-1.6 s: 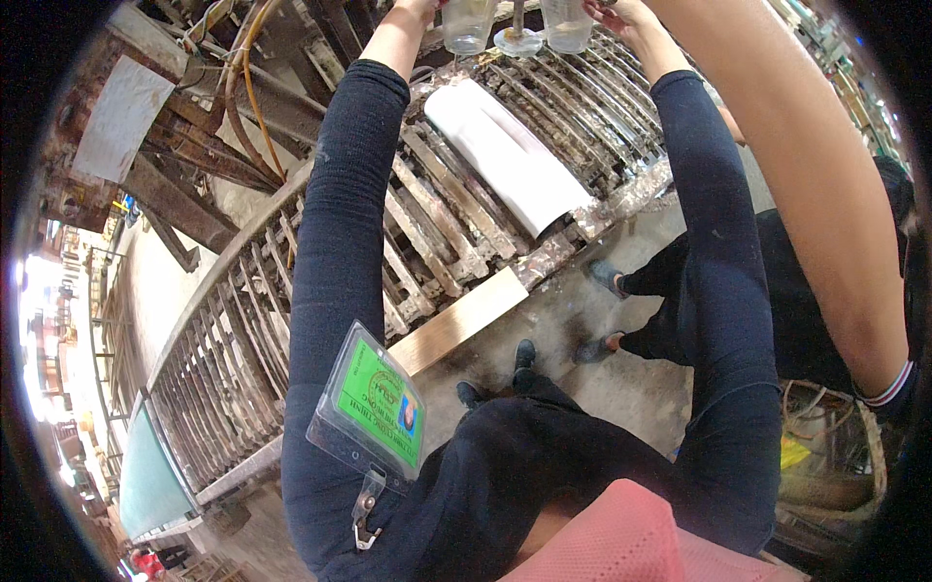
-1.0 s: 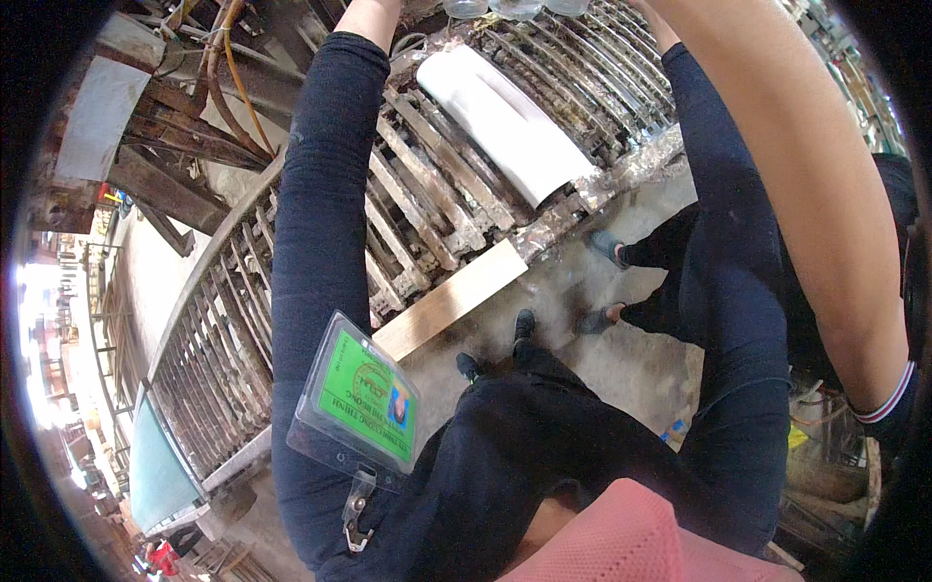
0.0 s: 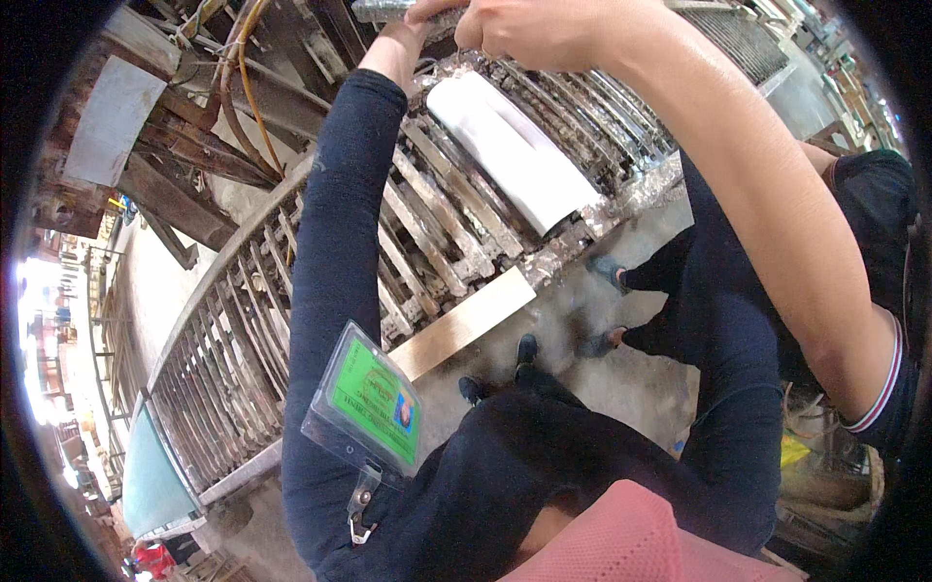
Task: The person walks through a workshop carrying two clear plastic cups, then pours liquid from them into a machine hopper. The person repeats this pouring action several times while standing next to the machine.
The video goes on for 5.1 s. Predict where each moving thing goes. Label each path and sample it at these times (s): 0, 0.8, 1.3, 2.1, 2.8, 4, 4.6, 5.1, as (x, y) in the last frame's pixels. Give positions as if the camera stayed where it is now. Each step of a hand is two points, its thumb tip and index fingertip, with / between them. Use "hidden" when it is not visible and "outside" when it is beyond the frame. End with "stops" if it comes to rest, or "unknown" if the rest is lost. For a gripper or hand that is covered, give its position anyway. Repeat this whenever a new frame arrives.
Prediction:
left hand: outside outside outside outside outside (461, 52)/(445, 30) (447, 59)/(434, 30) outside
right hand: (500, 39)/(508, 44) (501, 44)/(513, 47) outside outside outside outside outside outside

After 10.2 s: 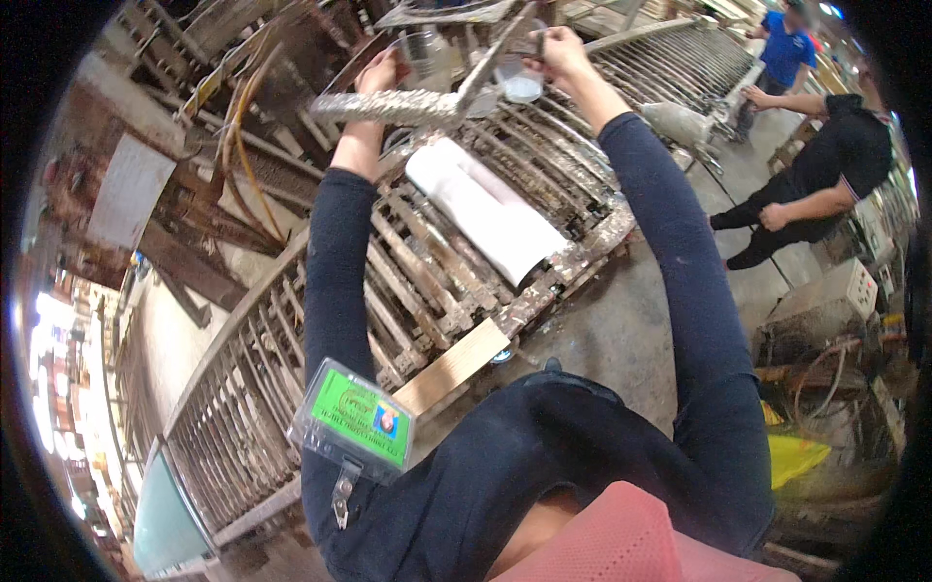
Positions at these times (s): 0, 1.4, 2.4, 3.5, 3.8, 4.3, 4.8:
right hand: (532, 33)/(535, 35) (524, 35)/(541, 35) (522, 35)/(540, 33) (525, 39)/(538, 38) (523, 31)/(531, 37) (519, 36)/(526, 20) (514, 39)/(525, 18)

